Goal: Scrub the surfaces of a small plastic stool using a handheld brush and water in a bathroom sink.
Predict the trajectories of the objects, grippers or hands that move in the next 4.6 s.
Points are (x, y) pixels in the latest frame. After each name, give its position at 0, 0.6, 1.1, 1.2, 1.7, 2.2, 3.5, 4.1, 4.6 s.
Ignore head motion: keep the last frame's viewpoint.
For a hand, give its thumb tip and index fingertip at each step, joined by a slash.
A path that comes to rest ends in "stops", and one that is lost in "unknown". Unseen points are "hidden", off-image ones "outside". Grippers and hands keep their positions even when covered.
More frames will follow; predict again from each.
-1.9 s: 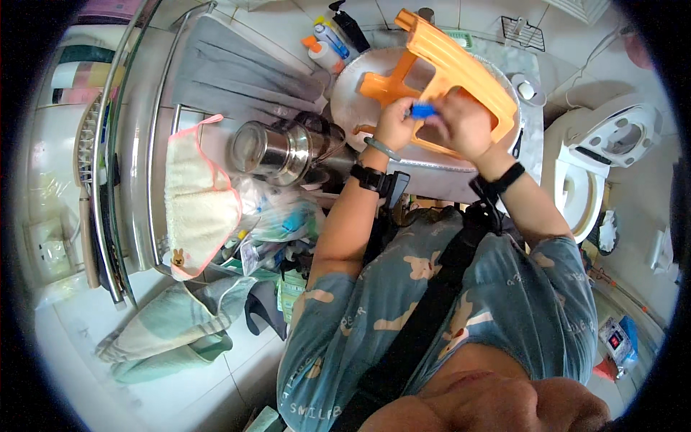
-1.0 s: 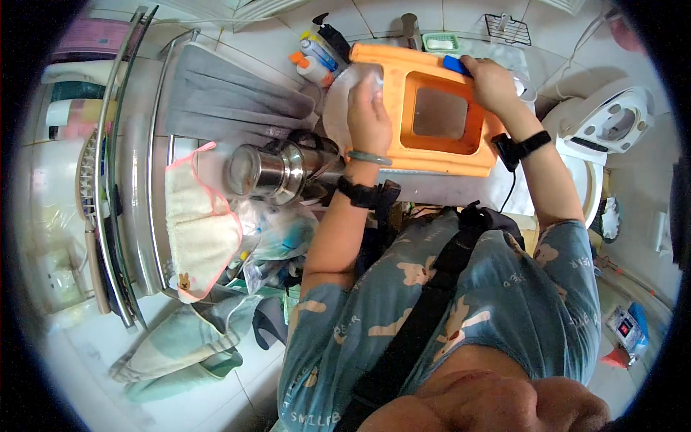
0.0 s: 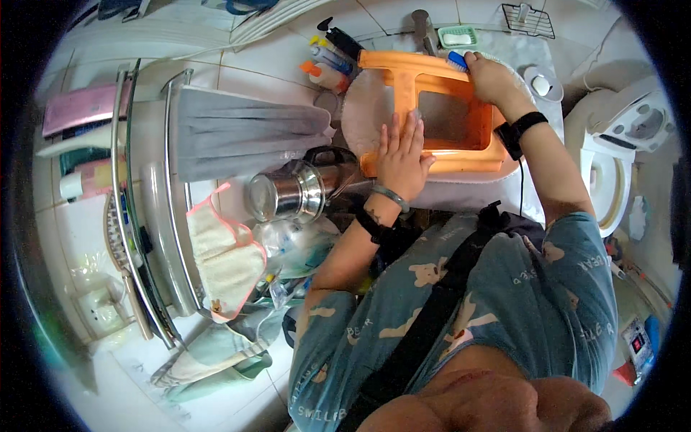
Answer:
orange plastic stool: (436, 112) (430, 109) (425, 110) (426, 108) (429, 105) (439, 100) (449, 119) (439, 119) (454, 121)
blue and red scrub brush: (459, 60) (458, 61) (455, 64) (458, 62) (478, 62) (494, 65) (476, 110) (516, 129) (507, 124)
left hand: (433, 154)/(420, 117) (429, 150)/(409, 108) (429, 104)/(409, 67) (421, 127)/(407, 89) (361, 139)/(354, 117) (364, 125)/(361, 102) (374, 76)/(362, 69) (348, 84)/(355, 88) (335, 120)/(351, 111)
right hand: (477, 72)/(472, 61) (472, 72)/(472, 65) (471, 75)/(470, 69) (473, 73)/(472, 67) (490, 77)/(487, 67) (500, 83)/(499, 72) (495, 115)/(493, 100) (493, 140)/(501, 112) (526, 132)/(505, 135)

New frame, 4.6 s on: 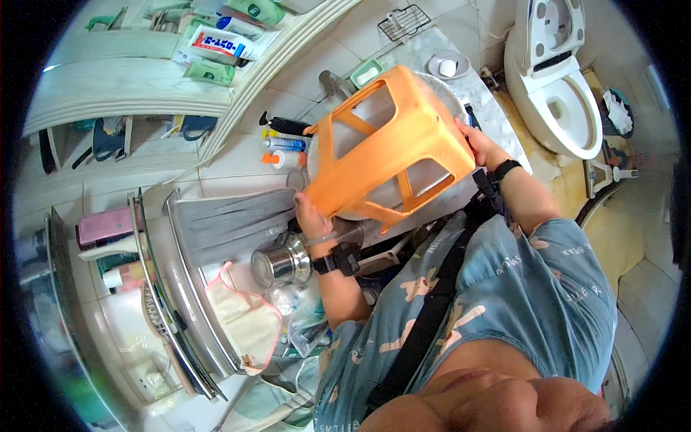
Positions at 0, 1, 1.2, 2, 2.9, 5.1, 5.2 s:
orange plastic stool: (389, 146) (352, 153) (350, 158) (353, 155) (350, 153) hidden hidden
blue and red scrub brush: (422, 121) (405, 123) (391, 104) (384, 130) (375, 160) hidden hidden
small grey cloth: hidden (329, 142) (339, 140) (363, 125) (366, 151) hidden hidden
left hand: (296, 192)/(309, 180) (352, 156)/(340, 139) (363, 170)/(324, 151) (382, 168)/(324, 144) (372, 181)/(321, 154) unknown
right hand: (455, 116)/(442, 130) (382, 134)/(396, 126) (402, 106)/(403, 90) (406, 131)/(389, 124) (393, 161)/(375, 152) unknown

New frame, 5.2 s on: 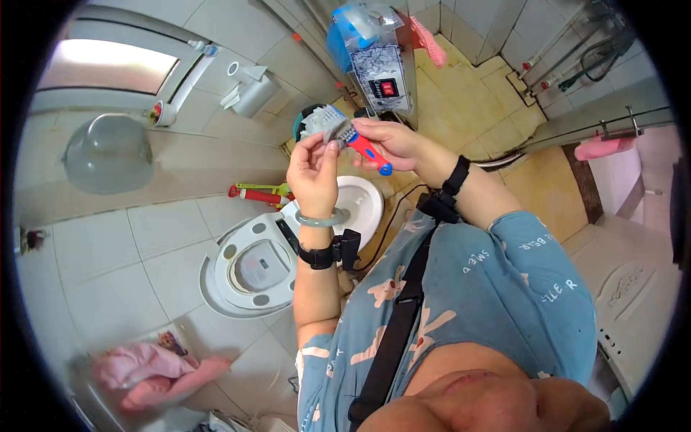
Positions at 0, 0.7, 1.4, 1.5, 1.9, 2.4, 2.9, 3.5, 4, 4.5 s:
blue and red scrub brush: (356, 140) outside (526, 4) outside outside outside outside (462, 4) (347, 229) (380, 419)
small grey cloth: (324, 125) outside outside outside outside outside outside (425, 140) (361, 252) (410, 407)
frosted window sash: (110, 67) (110, 67) (136, 56) (138, 61) (142, 63) (138, 66) (160, 64) stops
left hand: (335, 145)/(322, 128) (171, 69)/(151, 70) (204, 66)/(203, 51) (206, 60)/(205, 48) (204, 57)/(203, 51) (205, 70)/(203, 58) (266, 102)/(245, 84) (392, 290)/(370, 295) (465, 358)/(451, 371) (458, 392)/(447, 407)
right hand: (359, 122)/(340, 129) outside (507, 5)/outside (500, 1)/outside (503, 10)/outside (501, 9)/outside outside (435, 11)/(445, 7) (362, 232)/(340, 230) (391, 415)/(379, 419)

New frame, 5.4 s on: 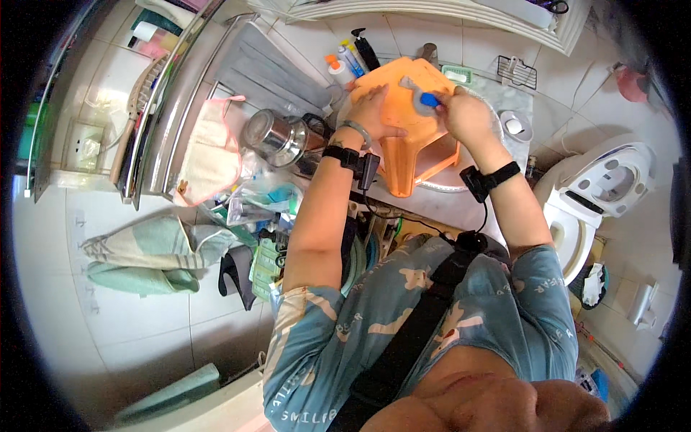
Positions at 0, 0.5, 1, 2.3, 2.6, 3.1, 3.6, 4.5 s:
blue and red scrub brush: (431, 100) (413, 123) (452, 80) (461, 97) (440, 65) (397, 99) (399, 120) (396, 145)
small grey cloth: (418, 98) (424, 103) (449, 92) (451, 90) (435, 68) (395, 98) (391, 110) (391, 126)
left hand: (405, 131)/(386, 85) (411, 134)/(393, 86) (416, 136)/(399, 92) (415, 138)/(397, 94) (424, 138)/(406, 95) (415, 132)/(408, 118) (419, 144)/(402, 126) (415, 154)/(397, 119)
right hand: (438, 109)/(432, 97) (433, 122)/(427, 111) (456, 88)/(457, 80) (465, 101)/(462, 92) (441, 70)/(442, 67) (406, 104)/(394, 94) (411, 125)/(398, 114) (416, 149)/(399, 142)

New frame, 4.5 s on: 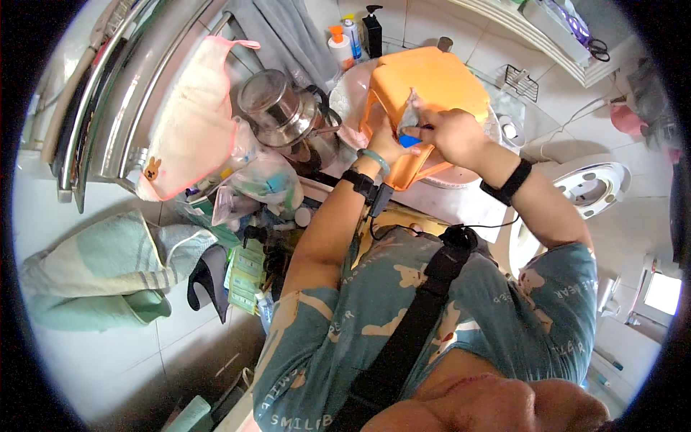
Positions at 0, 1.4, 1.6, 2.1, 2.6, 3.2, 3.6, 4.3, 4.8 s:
orange plastic stool: (426, 106) (426, 108) (420, 105) (421, 107) (421, 106) (434, 110) (428, 101) (451, 123) (452, 124)
blue and red scrub brush: (411, 136) (466, 111) (442, 113) (469, 110) (434, 118) (488, 100) (470, 135) (501, 152) (504, 157)
small grey cloth: (409, 114) (448, 106) (433, 103) (430, 115) (417, 110) (448, 104) (450, 99) (412, 83) (422, 101)
left hand: (420, 146)/(403, 107) (412, 112)/(419, 92) (406, 117)/(415, 99) (401, 124)/(397, 121) (404, 118)/(413, 90) (420, 101)/(422, 86) (451, 140)/(451, 107) (414, 107)/(400, 90) (420, 115)/(422, 99)
right hand: (434, 143)/(415, 133) (473, 120)/(469, 105) (453, 126)/(452, 107) (467, 124)/(470, 104) (445, 132)/(444, 114) (486, 107)/(486, 105) (471, 120)/(455, 122) (486, 138)/(474, 140) (490, 144)/(477, 146)

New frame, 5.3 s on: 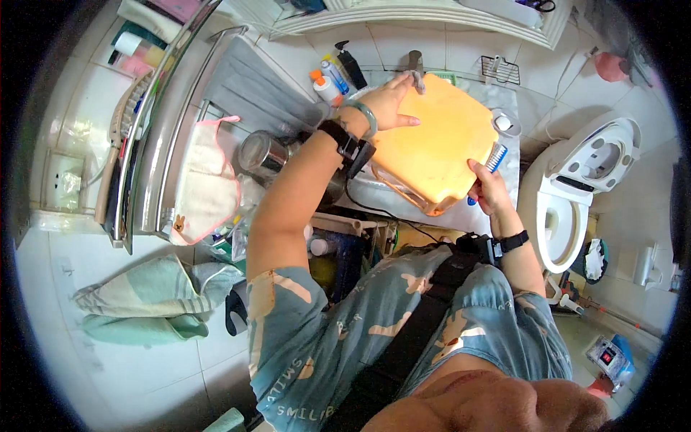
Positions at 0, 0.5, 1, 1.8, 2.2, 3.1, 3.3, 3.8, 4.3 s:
orange plastic stool: (434, 140) (430, 141) (434, 141) (442, 137) (442, 134) (439, 128) (444, 125) (447, 126) (442, 129)
blue and red scrub brush: (492, 164) (487, 167) (490, 163) (504, 156) (503, 154) (484, 176) (489, 178) (501, 179) (490, 182)
small grey cloth: (417, 81) (416, 83) (424, 89) (391, 126) (393, 123) (435, 144) (457, 143) (498, 140) (484, 141)
left hand: (415, 118)/(410, 77) (411, 115)/(409, 81) (422, 106)/(417, 77) (413, 169)/(382, 138) (398, 158)/(382, 137) (454, 196)/(438, 155) (463, 196)/(451, 152) (476, 207)/(483, 173) (468, 174)/(481, 155)
right hand: (471, 159)/(466, 161) (465, 163)/(461, 166) (467, 162)/(464, 164) (483, 150)/(476, 154) (489, 145)/(478, 147) (499, 139)/(485, 138) (507, 142)/(491, 138) (523, 155)/(506, 147) (517, 152)/(500, 144)

